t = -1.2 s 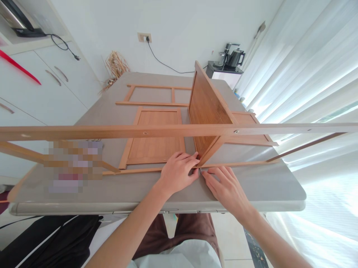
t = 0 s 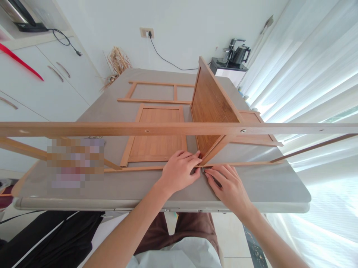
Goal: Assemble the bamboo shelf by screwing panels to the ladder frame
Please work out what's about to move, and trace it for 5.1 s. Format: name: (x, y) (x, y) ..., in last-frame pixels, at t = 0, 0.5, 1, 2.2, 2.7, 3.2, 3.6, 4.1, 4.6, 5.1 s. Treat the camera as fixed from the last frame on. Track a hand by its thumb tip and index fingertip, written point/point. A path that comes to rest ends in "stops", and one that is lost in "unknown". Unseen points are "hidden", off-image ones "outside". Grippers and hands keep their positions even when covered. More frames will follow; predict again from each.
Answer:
bamboo shelf panel: (157, 136) (157, 136) (157, 136) (157, 136) (157, 136) (157, 136) (157, 136) (157, 136) (162, 131) (160, 129)
left hand: (196, 167)/(201, 164) (196, 167)/(201, 164) (201, 168)/(200, 164) (203, 177)/(202, 173) (200, 181)/(195, 166) (205, 174)/(196, 172) (201, 172)/(198, 170) (184, 168)/(189, 159) (154, 152)/(146, 145) (152, 158)/(145, 145)
right hand: (211, 176)/(206, 173) (210, 176)/(206, 173) (214, 177)/(208, 174) (224, 175)/(219, 174) (225, 172)/(221, 169) (226, 171)/(221, 168) (226, 169)/(221, 167) (231, 169)/(230, 164) (191, 194)/(187, 186) (177, 150)/(173, 152)

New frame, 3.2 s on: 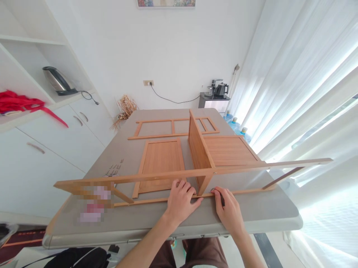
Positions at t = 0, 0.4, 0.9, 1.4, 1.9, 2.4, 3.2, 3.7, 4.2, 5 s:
bamboo shelf panel: (162, 164) (162, 164) (162, 164) (165, 162) (163, 161) (165, 158) (166, 156) (163, 152) (152, 154) (160, 151)
left hand: (201, 198)/(194, 197) (199, 197)/(196, 195) (184, 195)/(186, 186) (160, 182)/(152, 177) (159, 188)/(153, 178) (155, 175)/(146, 166) (139, 164)/(134, 159) (153, 168)/(149, 159) (145, 177)/(147, 168) (96, 214)/(93, 203)
right hand: (217, 194)/(214, 192) (218, 192)/(214, 190) (222, 191)/(221, 187) (190, 216)/(187, 210) (177, 179)/(175, 181) (178, 178)/(175, 179) (181, 176)/(178, 176) (176, 174)/(172, 173) (155, 191)/(147, 180) (153, 181)/(155, 185)

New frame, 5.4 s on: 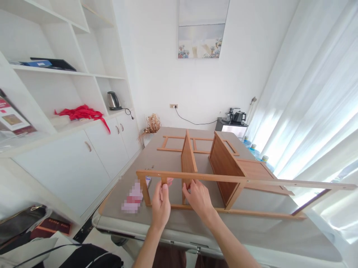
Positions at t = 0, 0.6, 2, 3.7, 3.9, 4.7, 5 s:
bamboo shelf panel: (189, 162) (171, 165) (171, 162) (176, 163) stops
left hand: (166, 185)/(170, 180) (169, 188)/(173, 181) (171, 176)/(168, 165) unknown
right hand: (187, 184)/(189, 189) (176, 187)/(176, 189) (174, 211)/(170, 194) (170, 192)/(171, 186) stops

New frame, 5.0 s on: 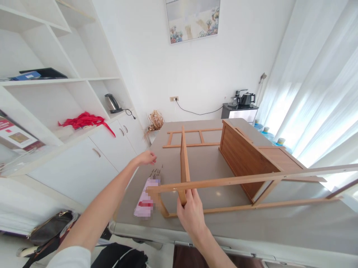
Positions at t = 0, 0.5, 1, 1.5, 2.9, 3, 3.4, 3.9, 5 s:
bamboo shelf panel: (184, 162) (184, 163) (183, 162) (181, 163) (178, 163) (179, 163) (177, 163) (176, 161) (174, 159)
small metal screw: (155, 162) (173, 196) (177, 193) (175, 191) hidden hidden hidden hidden hidden
left hand: (159, 158)/(157, 160) (168, 203)/(166, 207) (170, 205)/(180, 205) (170, 202)/(178, 200) (170, 189)/(171, 186) (170, 189)/(171, 185) (169, 190)/(171, 185) (169, 191)/(172, 185) (170, 190)/(177, 180)
right hand: (183, 196)/(181, 187) (183, 198)/(182, 183) (183, 198)/(180, 184) (182, 197)/(181, 180) (179, 194)/(180, 181) (180, 195)/(179, 182) (178, 194)/(177, 187) (178, 195)/(177, 198) (180, 197)/(178, 195)

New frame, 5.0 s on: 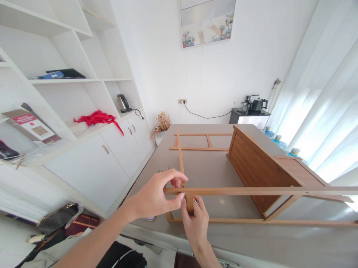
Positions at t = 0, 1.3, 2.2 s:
bamboo shelf panel: (181, 162) (184, 167) (190, 166)
small metal hex key: hidden (220, 211) (202, 195)
right hand: (186, 202)/(184, 199) (200, 214)/(193, 201) (193, 199)/(187, 198)

